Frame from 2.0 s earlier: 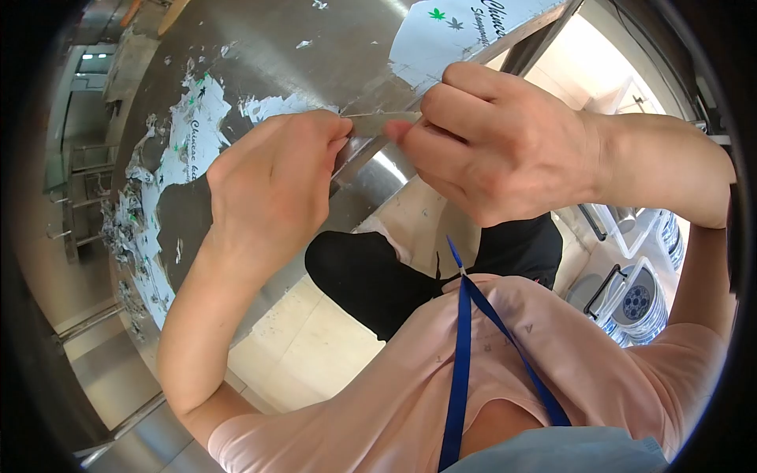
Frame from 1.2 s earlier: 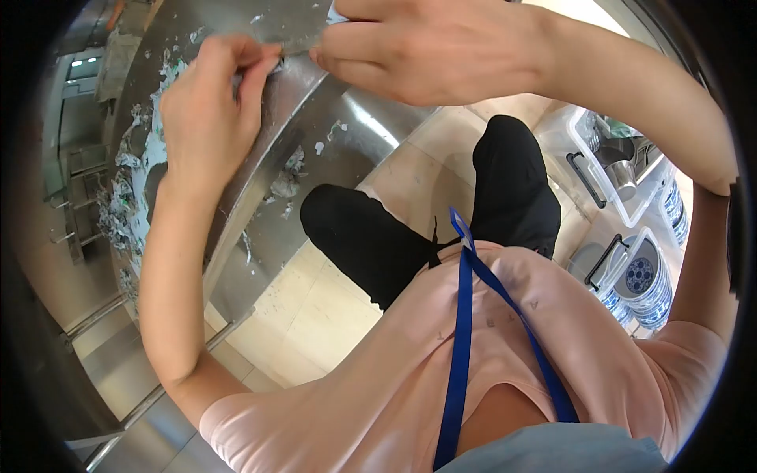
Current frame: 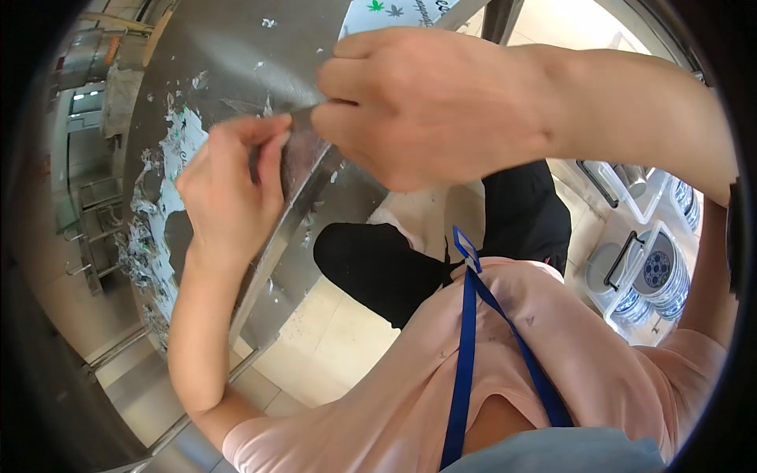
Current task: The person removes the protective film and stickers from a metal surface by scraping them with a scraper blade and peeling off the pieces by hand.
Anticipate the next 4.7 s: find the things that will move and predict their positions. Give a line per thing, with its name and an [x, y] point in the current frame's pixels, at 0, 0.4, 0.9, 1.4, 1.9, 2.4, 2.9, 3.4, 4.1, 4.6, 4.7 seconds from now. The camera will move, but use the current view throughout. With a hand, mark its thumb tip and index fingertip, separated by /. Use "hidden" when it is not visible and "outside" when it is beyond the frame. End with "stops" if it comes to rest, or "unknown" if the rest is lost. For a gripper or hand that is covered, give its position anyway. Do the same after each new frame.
thin metal scraper blade: [303, 116] [307, 168] [309, 170] [311, 167] [309, 166] [298, 159] [266, 127] [304, 149] [188, 77] [277, 181] [277, 194]
left hand: [278, 133]/[267, 129] [283, 180]/[271, 179] [275, 180]/[264, 181] [270, 174]/[260, 172] [272, 170]/[257, 172] [269, 165]/[253, 165] [253, 140]/[238, 142] [268, 149]/[252, 154] [157, 119]/[150, 89] [170, 183]/[175, 177] [182, 182]/[183, 176]
right hand: [402, 146]/[397, 127] [396, 173]/[387, 155] [397, 190]/[373, 166] [387, 183]/[366, 157] [388, 198]/[369, 169] [389, 184]/[374, 161] [369, 163]/[360, 143] [383, 168]/[369, 146] [236, 28]/[227, 36] [337, 161]/[324, 145] [336, 167]/[321, 156]

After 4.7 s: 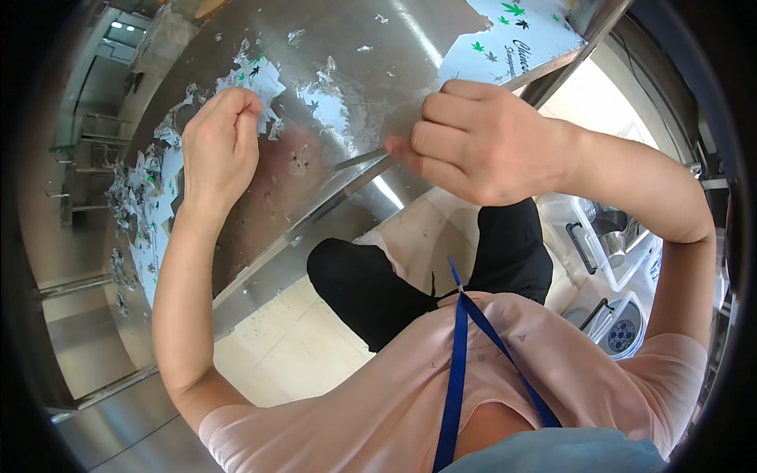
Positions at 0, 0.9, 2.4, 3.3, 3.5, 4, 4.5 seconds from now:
thin metal scraper blade: [364, 157] [371, 139] [384, 140] [341, 121] [329, 115] [330, 98] [332, 79]
left hand: [251, 116]/[257, 110] [336, 151]/[333, 141] [352, 148]/[352, 140] [321, 126]/[319, 114] [309, 116]/[304, 105] [294, 60]/[284, 16] [265, 106]/[256, 78]
right hand: [425, 154]/[422, 139] [442, 163]/[410, 139] [445, 176]/[446, 155] [428, 168]/[423, 153] [402, 155]/[403, 145] [334, 41]/[328, 34] [393, 91]/[383, 76]

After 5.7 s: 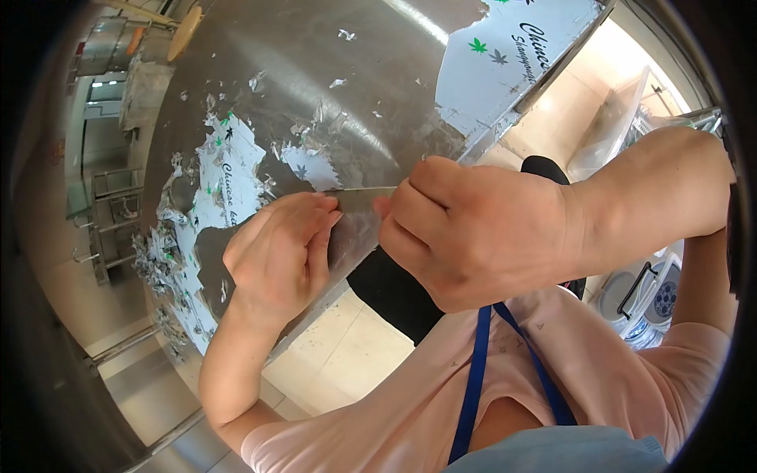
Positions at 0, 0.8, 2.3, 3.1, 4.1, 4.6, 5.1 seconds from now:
thin metal scraper blade: [362, 197] [329, 185] hidden [333, 144] [334, 190] [329, 182] [308, 165]
left hand: [330, 209]/[321, 210] [302, 192]/[289, 199] [295, 176]/[304, 156] [251, 167]/[226, 145] [304, 207]/[293, 208] [297, 196]/[291, 196] [278, 179]/[274, 177]
right hand: [444, 230]/[413, 208] [434, 232]/[404, 198] [353, 19]/[346, 19] [397, 132]/[385, 118] [436, 199]/[421, 181] [432, 195]/[410, 173] [393, 173]/[380, 151]

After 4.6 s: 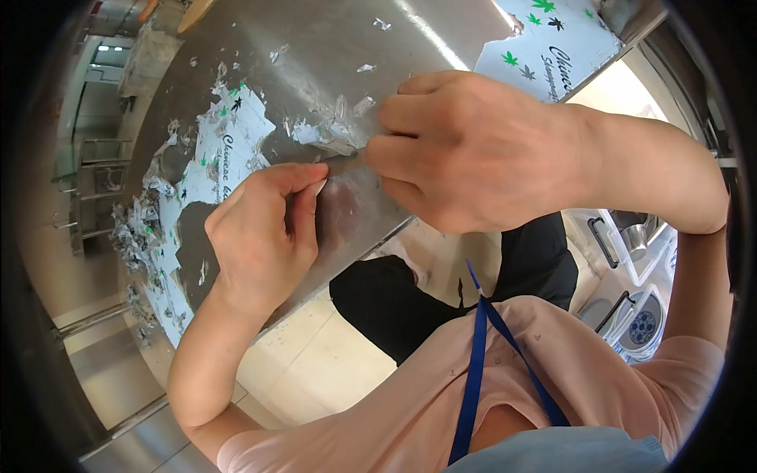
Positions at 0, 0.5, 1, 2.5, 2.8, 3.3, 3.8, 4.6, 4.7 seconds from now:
thin metal scraper blade: [347, 164] [326, 144] [317, 151] [298, 155] [286, 157] [271, 158] [308, 59] [314, 21] [315, 12]
left hand: [307, 176]/[304, 172] [287, 156]/[287, 150] [277, 166]/[276, 162] [263, 169]/[265, 163] [262, 169]/[259, 163] [246, 167]/[245, 159] [230, 124]/[215, 93] [230, 107]/[223, 87] [262, 133]/[263, 113]
right hand: [449, 193]/[432, 167] [413, 165]/[403, 142] [387, 157]/[384, 132] [373, 178]/[364, 157] [361, 179]/[355, 158] [332, 165]/[328, 148] [320, 38]/[335, 53] [326, 9]/[338, 22] outside/[334, 12]

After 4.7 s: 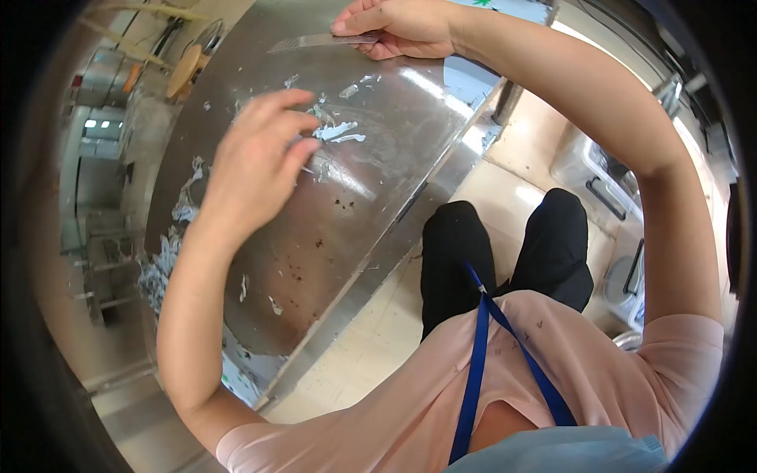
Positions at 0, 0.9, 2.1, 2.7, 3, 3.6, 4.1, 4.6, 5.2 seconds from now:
thin metal scraper blade: [322, 41] [361, 155] [334, 139] [356, 66] [368, 34] [378, 32] stops
left hand: [297, 135]/[297, 118] [333, 168]/[329, 155] [313, 154]/[308, 142] [277, 137]/[272, 125] [342, 131]/[343, 107] [338, 116]/[329, 91] [333, 121]/[319, 94] [341, 124]/[327, 98] [266, 126]/[248, 116]
right hand: [329, 30]/[337, 39] [416, 174]/[422, 158] [373, 158]/[379, 142] [364, 106]/[356, 95] [392, 40]/[401, 44] [404, 34]/[405, 42] [404, 37]/[405, 42] [405, 35]/[405, 38] [406, 35]/[411, 44]

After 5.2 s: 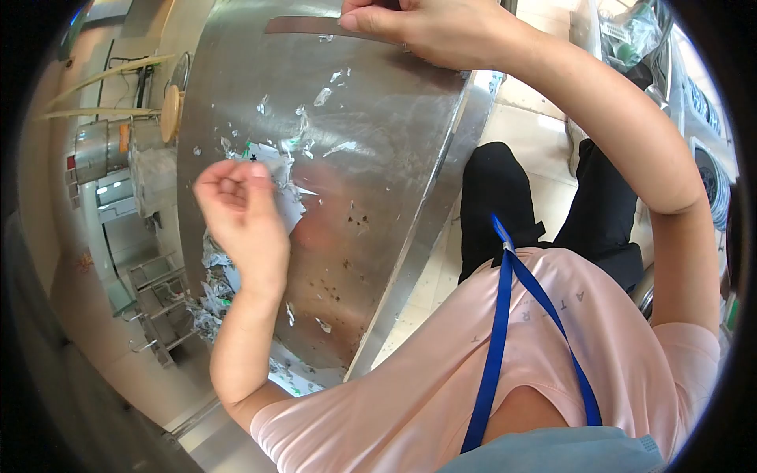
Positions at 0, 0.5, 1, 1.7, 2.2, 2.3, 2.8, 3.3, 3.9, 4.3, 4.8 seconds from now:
thin metal scraper blade: [317, 26] [357, 156] [362, 161] [367, 165] [372, 162] [352, 141] [362, 141] [361, 162] [340, 154] [345, 162] [324, 161]
left hand: [251, 165]/[230, 161] [231, 172]/[238, 160] [337, 181]/[334, 166] [345, 172]/[350, 164] [345, 159]/[341, 155] [343, 157]/[335, 154] [341, 150]/[334, 146] [338, 166]/[328, 163] [329, 168]/[315, 169] [313, 158]/[298, 160] [310, 168]/[297, 169]
right hand: [350, 20]/[362, 26] [398, 137]/[397, 117] [446, 200]/[438, 177] [446, 202]/[440, 187] [444, 202]/[439, 181] [437, 193]/[427, 172] [433, 178]/[423, 154] [428, 187]/[419, 166] [421, 186]/[408, 166] [410, 186]/[401, 168] [395, 169]/[384, 156]

